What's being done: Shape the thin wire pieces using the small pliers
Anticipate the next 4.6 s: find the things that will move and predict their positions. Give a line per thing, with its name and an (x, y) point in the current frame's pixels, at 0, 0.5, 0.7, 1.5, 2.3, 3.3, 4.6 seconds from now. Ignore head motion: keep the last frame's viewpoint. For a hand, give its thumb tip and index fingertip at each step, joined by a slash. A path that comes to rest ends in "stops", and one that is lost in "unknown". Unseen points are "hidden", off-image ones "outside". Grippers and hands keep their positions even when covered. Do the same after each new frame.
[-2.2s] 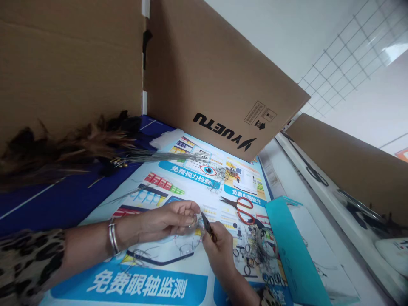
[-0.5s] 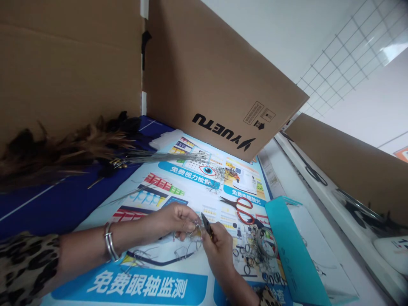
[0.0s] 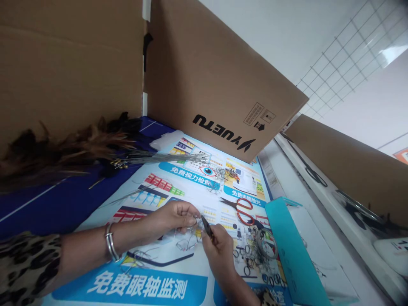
left hand: (198, 221)/(199, 218) (197, 224)/(199, 222) (197, 225)/(198, 223) (197, 225)/(198, 223) (195, 223)/(198, 224) (195, 222)/(194, 223) (191, 220)/(191, 223)
right hand: (207, 232)/(211, 244) (207, 235)/(210, 246) (207, 235)/(209, 245) (205, 236)/(210, 247) (205, 237)/(210, 247) (203, 235)/(207, 246) (207, 235)/(203, 237)

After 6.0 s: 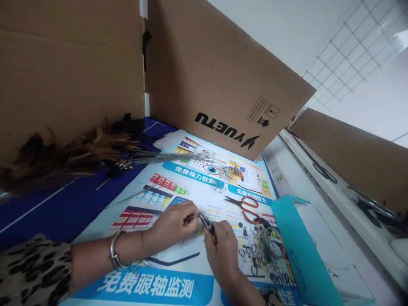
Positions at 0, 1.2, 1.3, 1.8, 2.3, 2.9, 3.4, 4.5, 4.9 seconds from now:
thin looped silver wire piece: (193, 219) (192, 217) (193, 217) (188, 229) stops
right hand: (210, 231)/(209, 227) (210, 231)/(207, 226) (211, 231)/(207, 228) (213, 232)/(210, 228) (214, 231)/(212, 226) (212, 232)/(210, 226) (212, 233)/(209, 225) (213, 233)/(210, 235) (212, 234)/(209, 237)

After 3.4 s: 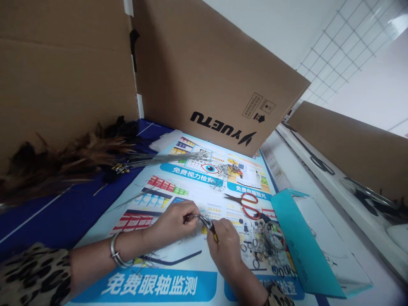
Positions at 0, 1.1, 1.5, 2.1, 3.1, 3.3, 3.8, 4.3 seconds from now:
right hand: (213, 231)/(210, 224) (214, 231)/(211, 233) (212, 232)/(210, 235) (211, 232)/(209, 227) (211, 233)/(207, 227) (211, 232)/(207, 230) (213, 232)/(211, 233) (214, 230)/(214, 234)

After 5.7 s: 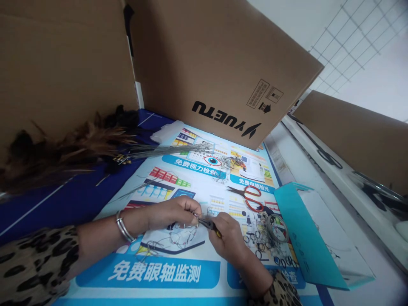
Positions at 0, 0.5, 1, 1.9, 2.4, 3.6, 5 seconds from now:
small pliers with black and yellow handles: (211, 225) (209, 227) (207, 229) (211, 222) (213, 220) (220, 212) (216, 210)
thin looped silver wire piece: (186, 232) (184, 236) (183, 239) (191, 231) (191, 229) (193, 214) (194, 223)
left hand: (197, 224)/(196, 224) (195, 227)/(197, 226) (194, 230)/(197, 229) (203, 219)/(201, 220) (202, 216)/(202, 216) (201, 203)/(199, 207) (204, 209)/(202, 212)
right hand: (213, 230)/(207, 223) (209, 231)/(211, 233) (206, 233)/(209, 233) (211, 227)/(214, 228) (214, 225)/(218, 227) (227, 214)/(229, 218) (224, 216)/(224, 218)

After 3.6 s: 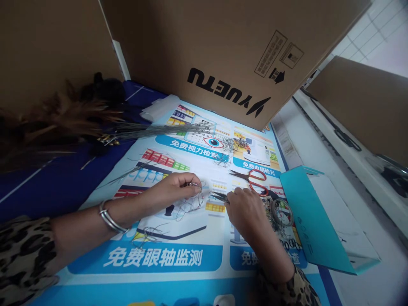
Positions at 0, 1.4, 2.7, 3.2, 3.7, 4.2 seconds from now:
small pliers with black and yellow handles: (223, 197) (219, 196) (217, 209) (217, 210) (215, 213) (223, 201)
thin looped silver wire piece: (193, 201) (194, 210) (188, 215) (188, 216) (188, 217) (195, 205)
left hand: (201, 189)/(199, 193) (204, 197)/(203, 199) (200, 204)/(199, 206) (199, 207)/(198, 208) (199, 210)/(198, 211) (203, 190)/(204, 190)
right hand: (230, 200)/(232, 204) (227, 202)/(227, 204) (219, 216)/(228, 223) (218, 219)/(228, 224) (217, 221)/(226, 225) (221, 208)/(232, 216)

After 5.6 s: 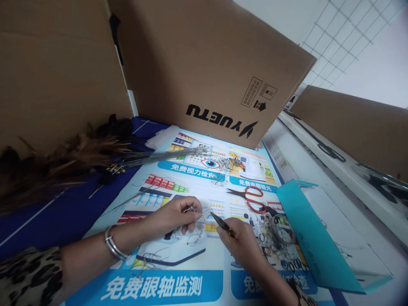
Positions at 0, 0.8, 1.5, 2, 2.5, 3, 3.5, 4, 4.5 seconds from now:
small pliers with black and yellow handles: (221, 223) (222, 222) (220, 222) (218, 223) (217, 223) (217, 223) (216, 224) (220, 225) (222, 231)
thin looped silver wire piece: (194, 228) (193, 231) (192, 234) (193, 233) (193, 234) (193, 234) (193, 233) (191, 235) (190, 237)
right hand: (222, 227)/(229, 237) (222, 227)/(228, 234) (222, 226)/(225, 230) (220, 227)/(223, 231) (218, 227)/(221, 232) (218, 227)/(221, 232) (217, 228)/(220, 233) (222, 230)/(226, 234) (233, 230)/(232, 235)

